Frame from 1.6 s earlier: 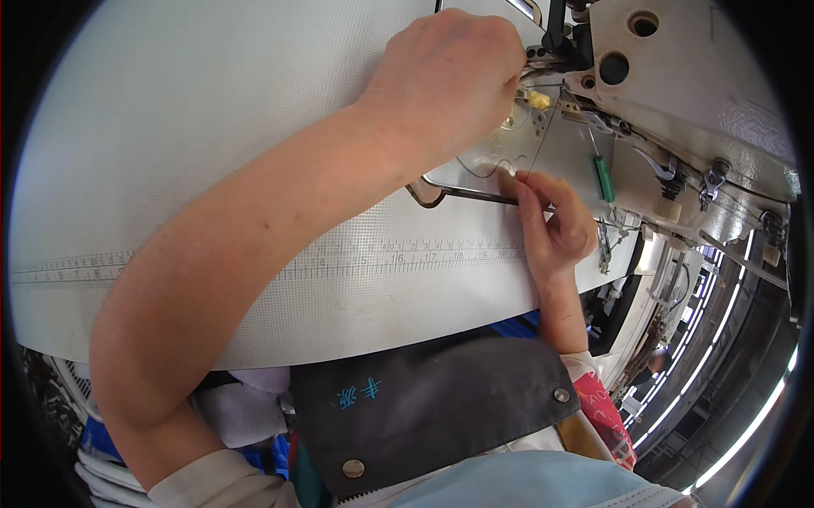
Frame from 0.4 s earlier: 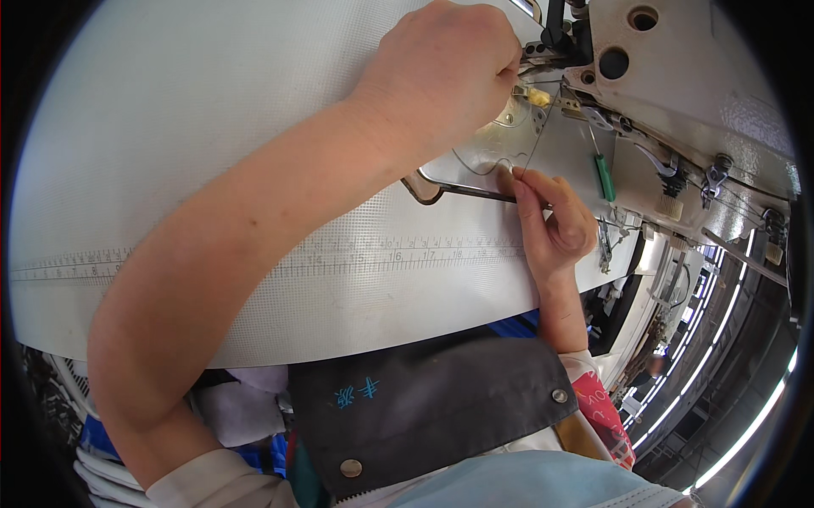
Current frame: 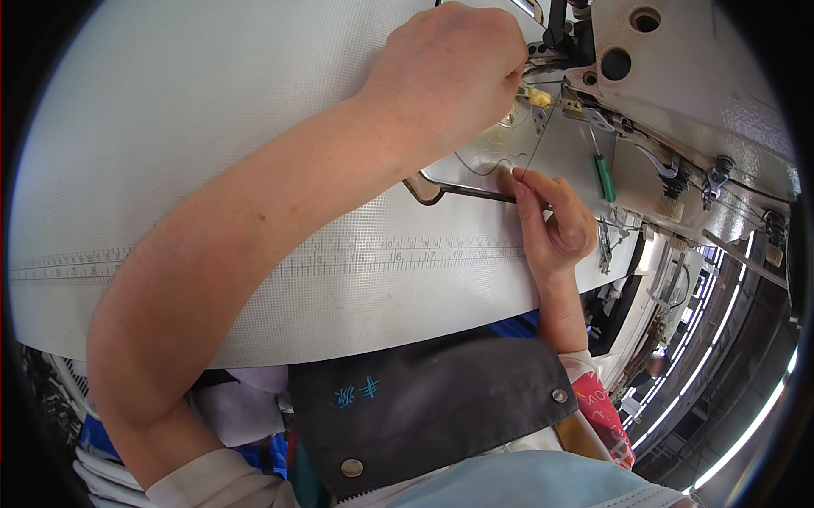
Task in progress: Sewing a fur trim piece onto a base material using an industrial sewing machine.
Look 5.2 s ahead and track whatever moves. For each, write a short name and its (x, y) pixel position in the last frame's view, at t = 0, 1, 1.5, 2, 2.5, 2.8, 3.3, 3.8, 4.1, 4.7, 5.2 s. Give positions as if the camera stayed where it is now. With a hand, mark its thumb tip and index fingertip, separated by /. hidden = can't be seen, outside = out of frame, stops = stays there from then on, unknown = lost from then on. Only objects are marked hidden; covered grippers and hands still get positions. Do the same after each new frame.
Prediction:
left hand: (510, 75)/(496, 73) (510, 76)/(503, 70) (506, 77)/(499, 68) (498, 74)/(476, 84) (499, 75)/(477, 86) (505, 76)/(483, 84) (511, 82)/(488, 90) stops
right hand: (516, 181)/(523, 171) (547, 157)/(549, 153) (522, 167)/(531, 171) (520, 171)/(529, 173) (547, 145)/(574, 118) (520, 98)/(520, 89) (529, 90)/(524, 79) stops

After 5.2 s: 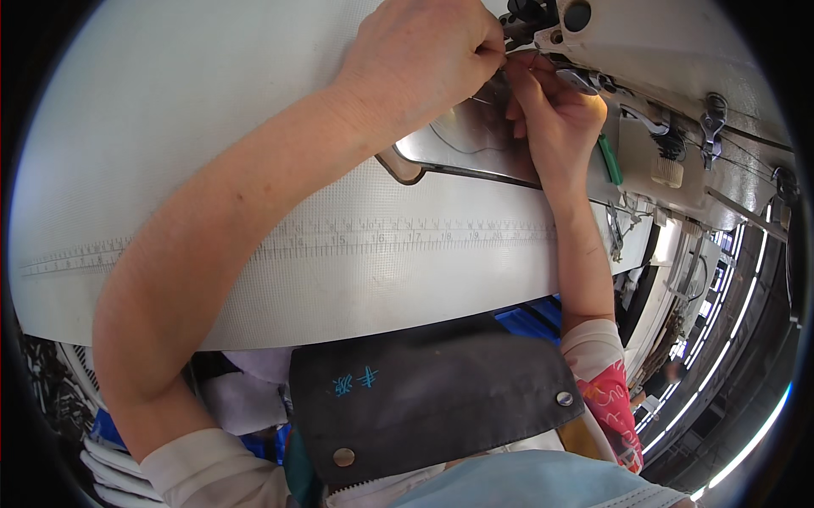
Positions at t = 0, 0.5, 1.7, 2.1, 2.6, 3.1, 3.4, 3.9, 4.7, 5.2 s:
dark sewing thread: (471, 152) (459, 133) (482, 231) (517, 252) (527, 241) (519, 210) (466, 112) (466, 161) (474, 167) (475, 167)
metal thread snips: (616, 234) (616, 234) (609, 209) (556, 294) (560, 283) (604, 205) (627, 223) stops
left hand: (488, 62)/(472, 67) (484, 53)/(480, 39) (491, 291)/(489, 282) (512, 310)/(520, 295) (547, 293)/(550, 281) (507, 257)/(509, 247) (431, 68)/(413, 65) (471, 55)/(461, 55) (472, 48)/(464, 42) (474, 46)/(465, 42)
right hand: (512, 69)/(506, 61) (510, 107)/(522, 95) (612, 222)/(621, 209) (564, 313)/(555, 287) (575, 282)/(572, 265) (599, 213)/(605, 204) (593, 199)/(600, 186) (530, 99)/(524, 93) (556, 103)/(558, 103) (555, 103)/(555, 101)

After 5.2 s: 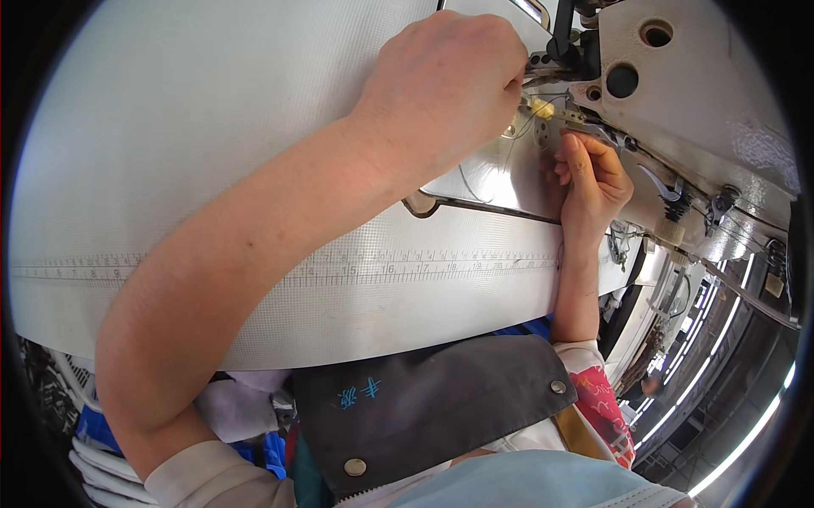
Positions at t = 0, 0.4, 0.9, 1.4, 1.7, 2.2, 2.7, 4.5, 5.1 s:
left hand: (504, 80)/(495, 73) (511, 84)/(499, 76) (502, 86)/(479, 99) (504, 87)/(478, 99) (502, 92)/(482, 100) (509, 87)/(489, 91) (511, 85)/(495, 84) (496, 86)/(480, 90) (505, 87)/(486, 96)

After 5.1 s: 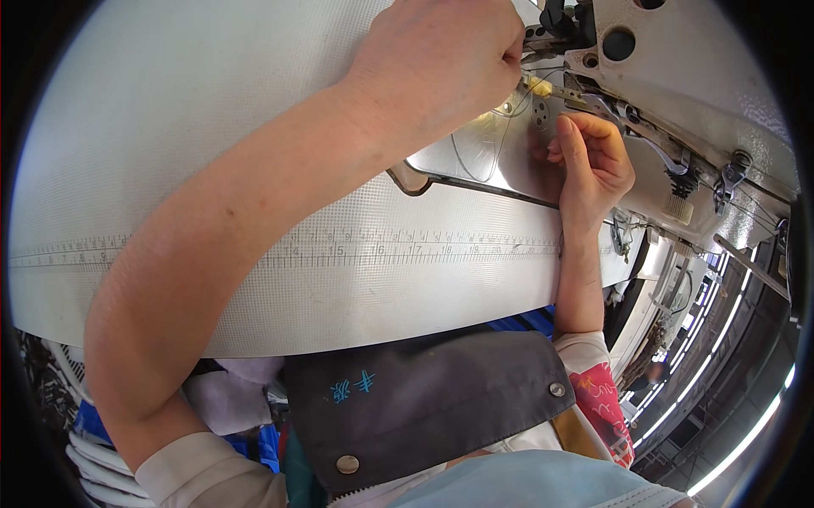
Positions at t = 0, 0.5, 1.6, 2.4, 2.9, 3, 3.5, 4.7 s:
dark sewing thread: (483, 182) (482, 180) (485, 178) (479, 171) (541, 165) (544, 181) (468, 148) (486, 173)
left hand: (500, 62)/(481, 73) (498, 65)/(476, 79) (508, 63)/(486, 76) (502, 68)/(488, 73) (539, 184)/(528, 186) (537, 193)/(526, 198) (492, 66)/(482, 65) (505, 57)/(487, 63)
right hand: (562, 120)/(565, 116) (548, 105)/(549, 85) (539, 89)/(537, 74) (543, 88)/(535, 88) (556, 179)/(553, 156) (556, 179)/(548, 173) (487, 185)/(501, 147) (587, 143)/(586, 131)

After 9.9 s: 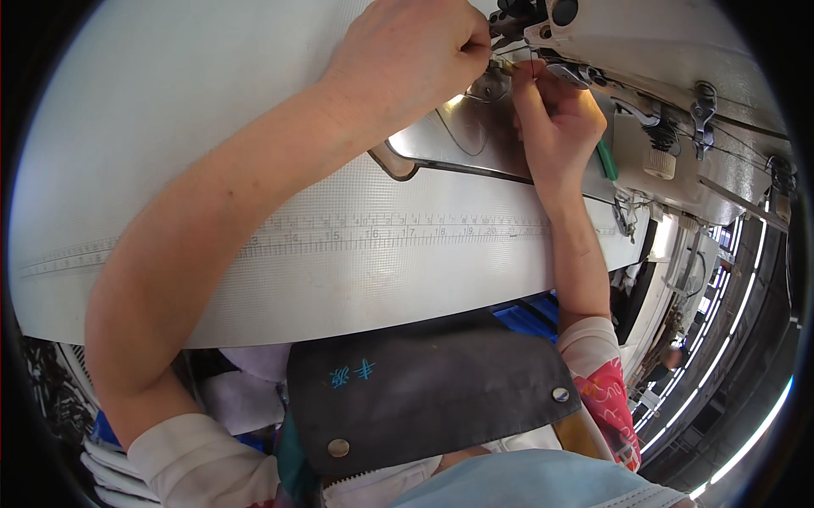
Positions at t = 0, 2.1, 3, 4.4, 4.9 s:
dark sewing thread: (471, 154) hidden (524, 147) stops
brown fur trim piece with strap and white backing: hidden (511, 506) (590, 337) (488, 310) (482, 320)
right hand: (513, 70)/(511, 67) (659, 425)/(726, 303) (619, 336)/(615, 305) (521, 293)/(534, 279) (456, 339)/(458, 330)

